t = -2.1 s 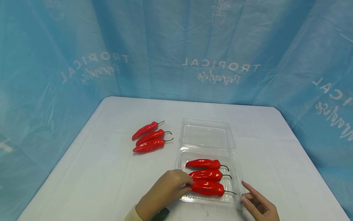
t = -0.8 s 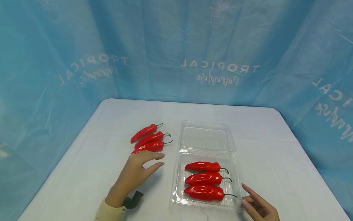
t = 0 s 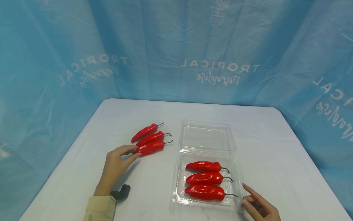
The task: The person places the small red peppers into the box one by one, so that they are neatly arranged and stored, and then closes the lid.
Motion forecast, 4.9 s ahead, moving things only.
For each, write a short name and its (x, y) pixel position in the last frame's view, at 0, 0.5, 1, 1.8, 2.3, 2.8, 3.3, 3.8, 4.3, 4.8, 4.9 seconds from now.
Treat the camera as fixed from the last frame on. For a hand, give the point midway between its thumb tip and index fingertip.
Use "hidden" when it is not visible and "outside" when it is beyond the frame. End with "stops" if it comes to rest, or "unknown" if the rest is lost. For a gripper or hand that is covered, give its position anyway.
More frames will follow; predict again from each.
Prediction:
red chili pepper: (150, 148) (150, 148) (152, 148) (153, 147) (154, 145) (158, 143) (163, 144) (167, 145) (173, 146) (182, 149) (183, 150)
left hand: (135, 150) (136, 154) (136, 153) (136, 152) (136, 150) (140, 149) (144, 149) (148, 150) (154, 150) (162, 151) (163, 153)

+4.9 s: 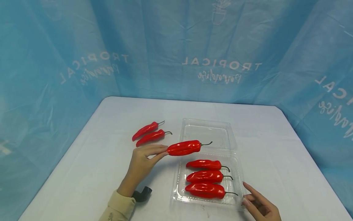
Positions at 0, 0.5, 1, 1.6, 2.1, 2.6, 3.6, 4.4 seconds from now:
red chili pepper: (184, 148) (196, 154) (202, 158) (205, 161) stops
left hand: (164, 151) (175, 155) (182, 158) (186, 161) (188, 163) (189, 164) (188, 163) (157, 146)

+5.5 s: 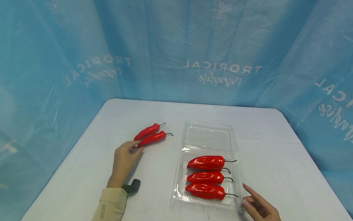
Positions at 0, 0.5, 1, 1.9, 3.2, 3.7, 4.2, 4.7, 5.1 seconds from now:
red chili pepper: (152, 139) (153, 139) (154, 139) (153, 137) (155, 135) (159, 140) (159, 140) (156, 134) (158, 134)
left hand: (139, 145) (139, 147) (140, 146) (139, 144) (138, 138) (142, 141) (143, 143) (138, 139) (140, 139)

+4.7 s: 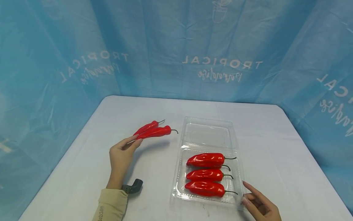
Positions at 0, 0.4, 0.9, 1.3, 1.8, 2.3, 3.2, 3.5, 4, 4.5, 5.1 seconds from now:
red chili pepper: (154, 132) (157, 132) (164, 134) (174, 138) (184, 144) (197, 151) (208, 160) (208, 165) (207, 168) (203, 176) (202, 176)
left hand: (137, 137) (139, 137) (146, 139) (155, 143) (164, 147) (176, 152) (186, 160) (188, 163) (189, 166) (190, 168) (190, 170)

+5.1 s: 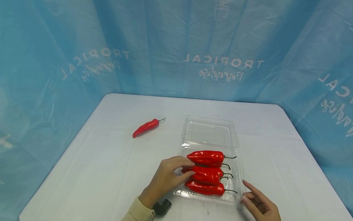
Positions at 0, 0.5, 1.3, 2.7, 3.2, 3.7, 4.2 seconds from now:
red chili pepper: (146, 126) (146, 126) (146, 126) (145, 124) (149, 122) (152, 121) (155, 123)
left hand: (190, 168) (145, 136) (133, 131) (133, 129) (135, 128) (138, 128) (141, 129)

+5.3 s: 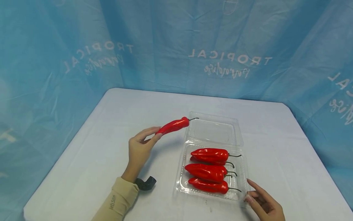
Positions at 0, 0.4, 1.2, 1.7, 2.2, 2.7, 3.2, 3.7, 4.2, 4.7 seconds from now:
red chili pepper: (173, 126) (181, 131) (191, 138) (199, 147) (207, 158) (213, 169) (216, 180) (215, 184) (214, 184) (213, 187)
left hand: (157, 132) (164, 136) (172, 142) (180, 151) (186, 159) (193, 167) (197, 176) (196, 181) stops

